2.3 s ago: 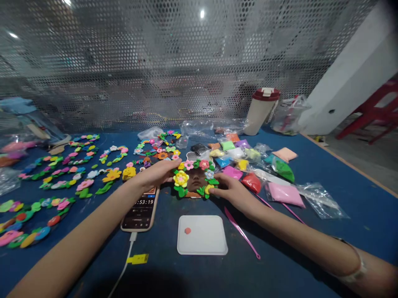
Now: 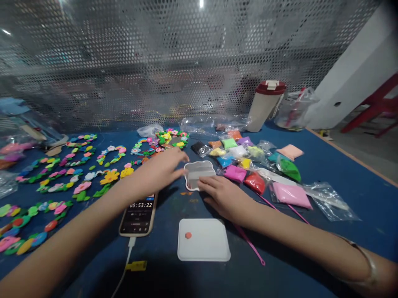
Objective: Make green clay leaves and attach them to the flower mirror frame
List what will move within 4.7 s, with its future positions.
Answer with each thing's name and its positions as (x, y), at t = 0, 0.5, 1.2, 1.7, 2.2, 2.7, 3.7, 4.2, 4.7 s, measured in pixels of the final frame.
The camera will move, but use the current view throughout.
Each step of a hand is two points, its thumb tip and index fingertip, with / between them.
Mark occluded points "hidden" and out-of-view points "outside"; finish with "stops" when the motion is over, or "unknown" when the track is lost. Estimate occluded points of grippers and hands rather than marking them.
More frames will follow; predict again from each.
plain white scalloped mirror: (200, 175) (201, 186) (204, 187) (202, 191) (202, 192) (203, 191) (202, 176) stops
small orange clay piece: (188, 235) hidden hidden (199, 246) hidden hidden hidden hidden hidden
left hand: (188, 170)/(190, 164) (194, 245)/(192, 228) (177, 229)/(188, 229) (195, 244)/(199, 240) (197, 244)/(197, 238) (200, 243)/(198, 234) (200, 252)/(201, 255) (202, 251)/(203, 248) (201, 253)/(198, 254)
right hand: (205, 196)/(194, 186) (208, 211)/(201, 169) (209, 215)/(204, 169) (207, 218)/(201, 179) (207, 219)/(201, 180) (206, 218)/(202, 181) (206, 173)/(203, 163) (177, 134)/(180, 132) unknown

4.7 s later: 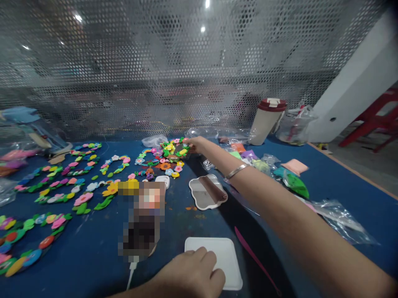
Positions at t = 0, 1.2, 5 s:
left hand: (211, 278)/(208, 281) (213, 277)/(217, 273) unknown

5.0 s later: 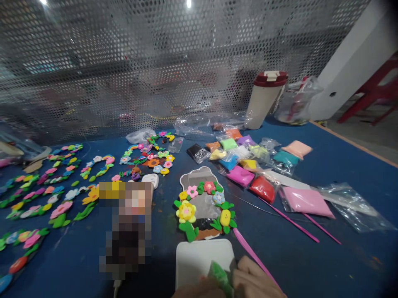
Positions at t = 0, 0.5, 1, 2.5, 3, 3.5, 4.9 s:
bag of green clay: hidden hidden (220, 264) (217, 252) (213, 258) (220, 257) (225, 243)

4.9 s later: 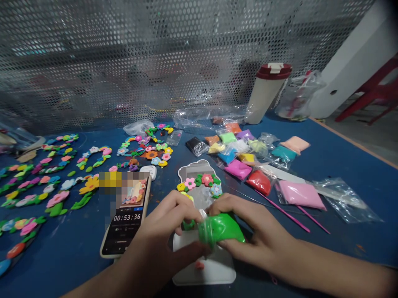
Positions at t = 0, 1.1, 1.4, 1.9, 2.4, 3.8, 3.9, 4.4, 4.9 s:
bag of green clay: (221, 230) (219, 220) (221, 216) (222, 223) (220, 236) (206, 255) (205, 271) (224, 197) (214, 235)
lump of green clay: hidden (181, 212) (184, 215) hidden hidden hidden hidden hidden (185, 224)
left hand: (201, 239)/(206, 229) (190, 215)/(182, 220) (187, 215)/(198, 215) (202, 228)/(195, 239) (192, 227)/(205, 232) (198, 241)/(198, 254) (200, 243)/(201, 263) (180, 194)/(189, 203) (199, 221)/(191, 243)
right hand: (219, 240)/(209, 225) (218, 231)/(216, 216) (219, 225)/(216, 212) (215, 231)/(212, 224) (205, 257)/(202, 235) (217, 257)/(201, 253) (219, 269)/(200, 258) (215, 213)/(209, 191) (207, 232)/(205, 228)

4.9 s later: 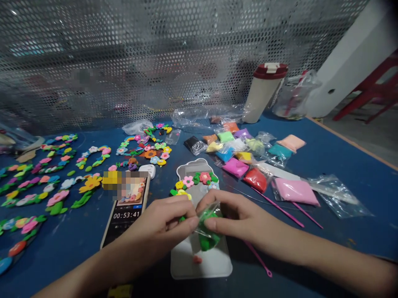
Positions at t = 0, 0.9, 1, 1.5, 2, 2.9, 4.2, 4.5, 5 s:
bag of green clay: (210, 229) (214, 253) (217, 257) (219, 261) (208, 263) (212, 226) (219, 277) (223, 271) (232, 273)
lump of green clay: (182, 219) (183, 226) (183, 226) (189, 233) (190, 226) (175, 205) hidden hidden hidden
left hand: (196, 216)/(188, 237) (198, 223)/(186, 241) (201, 224)/(188, 242) (207, 232)/(195, 252) (205, 222)/(193, 242) (194, 204)/(188, 214) (209, 246)/(204, 271) (209, 241)/(201, 262) (208, 237)/(205, 258)
right hand: (203, 226)/(201, 223) (204, 249)/(203, 237) (205, 250)/(205, 244) (204, 256)/(218, 240) (211, 279)/(200, 265) (209, 206)/(207, 215) (212, 240)/(220, 255) (212, 234)/(227, 252) (210, 237)/(226, 255)

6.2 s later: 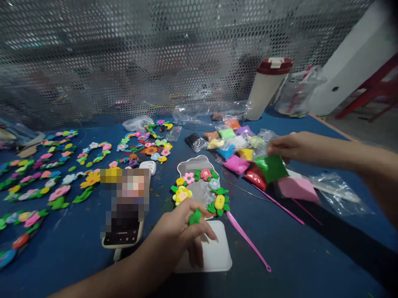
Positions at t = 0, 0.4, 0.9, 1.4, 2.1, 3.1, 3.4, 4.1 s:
lump of green clay: (195, 218) (201, 225) (208, 235) (215, 255) (160, 235) (188, 250) hidden hidden
tiny green clay piece: hidden hidden hidden hidden (240, 229) (228, 235) hidden hidden
left hand: (210, 224)/(210, 220) (205, 231)/(205, 257) (208, 237)/(209, 243) (220, 264)/outside (161, 224)/(175, 264) (192, 254)/(183, 256) (180, 243)/(182, 250) (184, 241)/(181, 246)
right hand: (266, 144)/(279, 152) (270, 139)/(273, 147) (212, 269)/(215, 237) (230, 267)/(231, 273) (243, 230)/(229, 229) (218, 237)/(221, 238) (225, 227)/(228, 239) (232, 217)/(220, 215)

